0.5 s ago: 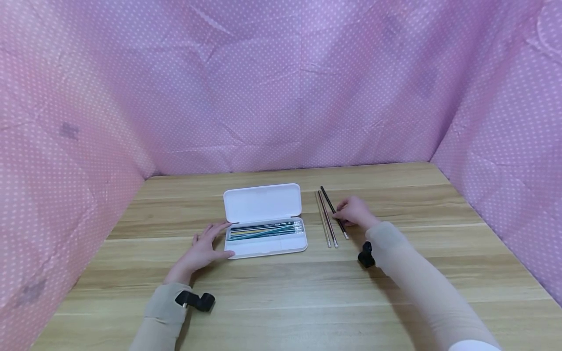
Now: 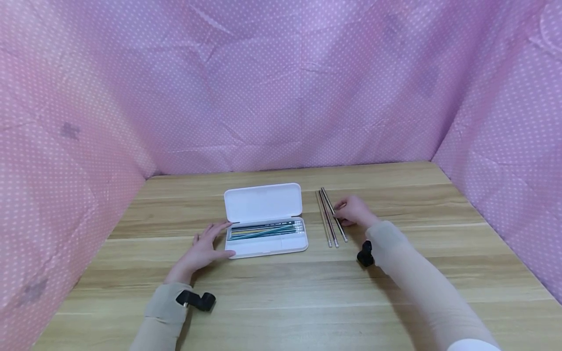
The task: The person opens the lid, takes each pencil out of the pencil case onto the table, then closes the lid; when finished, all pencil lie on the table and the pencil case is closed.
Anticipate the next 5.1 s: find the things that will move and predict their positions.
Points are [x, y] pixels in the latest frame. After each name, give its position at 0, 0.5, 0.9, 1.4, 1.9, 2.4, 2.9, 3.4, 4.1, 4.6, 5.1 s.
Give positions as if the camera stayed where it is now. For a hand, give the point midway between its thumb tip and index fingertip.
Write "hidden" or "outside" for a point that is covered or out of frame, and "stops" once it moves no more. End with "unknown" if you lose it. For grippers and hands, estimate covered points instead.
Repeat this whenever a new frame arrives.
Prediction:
right hand: [334, 214] [333, 217] [333, 218] [332, 219] [333, 216] [321, 209] [291, 215] [274, 222] [274, 230] stops

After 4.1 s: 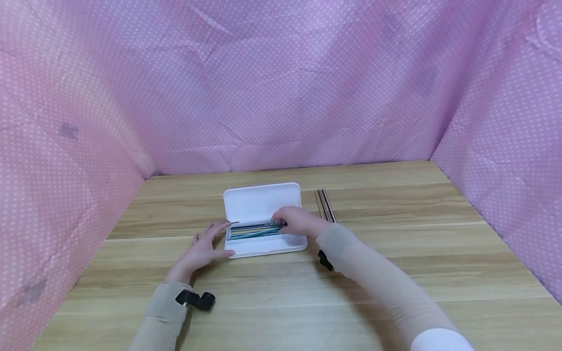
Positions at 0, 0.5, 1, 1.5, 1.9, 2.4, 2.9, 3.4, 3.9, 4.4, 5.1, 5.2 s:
teal pencil: [262, 233] [262, 233] [262, 233] [261, 227] [260, 219] [275, 208] [299, 194] [325, 195] [340, 200] [344, 207] [341, 213] [340, 214]
right hand: [273, 230] [272, 233] [272, 232] [271, 227] [274, 224] [283, 220] [302, 203] [326, 202] [342, 206] [345, 212] [342, 221] [341, 222]

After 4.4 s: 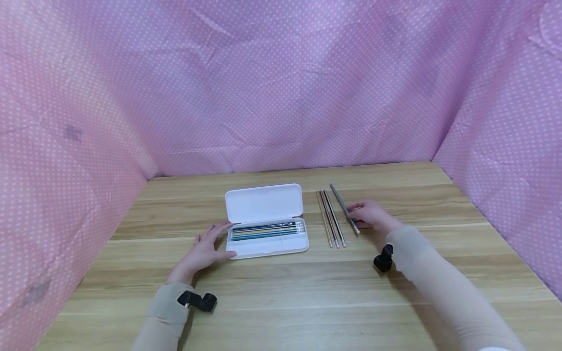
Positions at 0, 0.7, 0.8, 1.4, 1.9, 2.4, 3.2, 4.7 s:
right hand: [347, 213] [344, 222] [343, 223] [340, 225] [340, 224] [336, 217] [293, 219] [276, 231]

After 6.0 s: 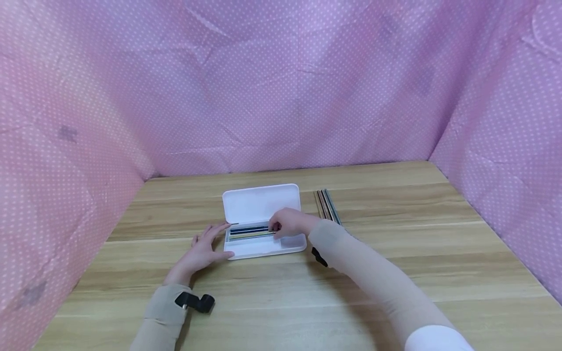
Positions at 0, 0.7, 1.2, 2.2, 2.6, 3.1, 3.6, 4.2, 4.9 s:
yellow pencil: [261, 235] [261, 237] [261, 230] [283, 215] [308, 209] [335, 204] [347, 210] [346, 213] [344, 215]
right hand: [270, 238] [267, 239] [264, 235] [281, 221] [307, 215] [334, 208] [345, 212] [345, 216] [344, 217]

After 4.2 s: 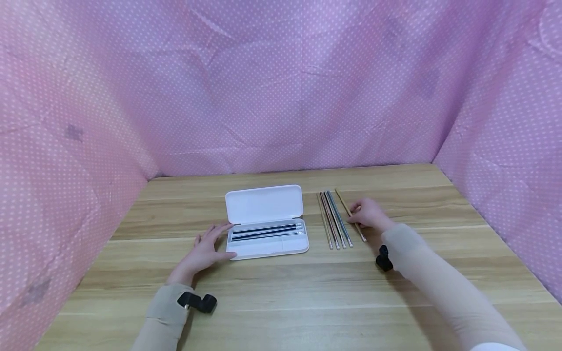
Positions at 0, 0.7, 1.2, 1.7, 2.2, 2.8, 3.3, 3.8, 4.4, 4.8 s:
yellow pencil: [350, 215] [348, 218] [345, 220] [344, 220] [344, 222] stops
right hand: [348, 219] [346, 219] [344, 221] [344, 221] [344, 221] [345, 220] [341, 214] [315, 218] [282, 224] [275, 235]

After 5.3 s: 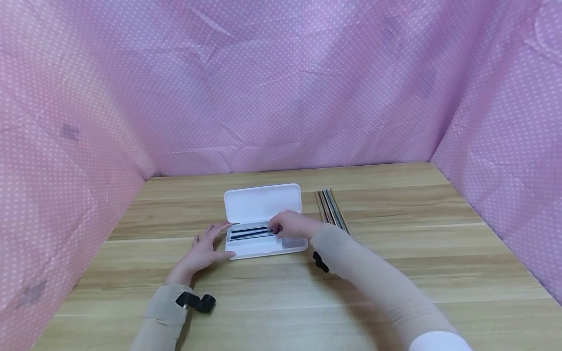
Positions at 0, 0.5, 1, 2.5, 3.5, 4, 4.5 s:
dark blue striped pencil: [263, 236] [263, 235] [263, 236] [286, 202] [346, 196] [352, 207] [352, 211]
right hand: [270, 237] [268, 237] [269, 237] [287, 210] [344, 199] [350, 208] [349, 215]

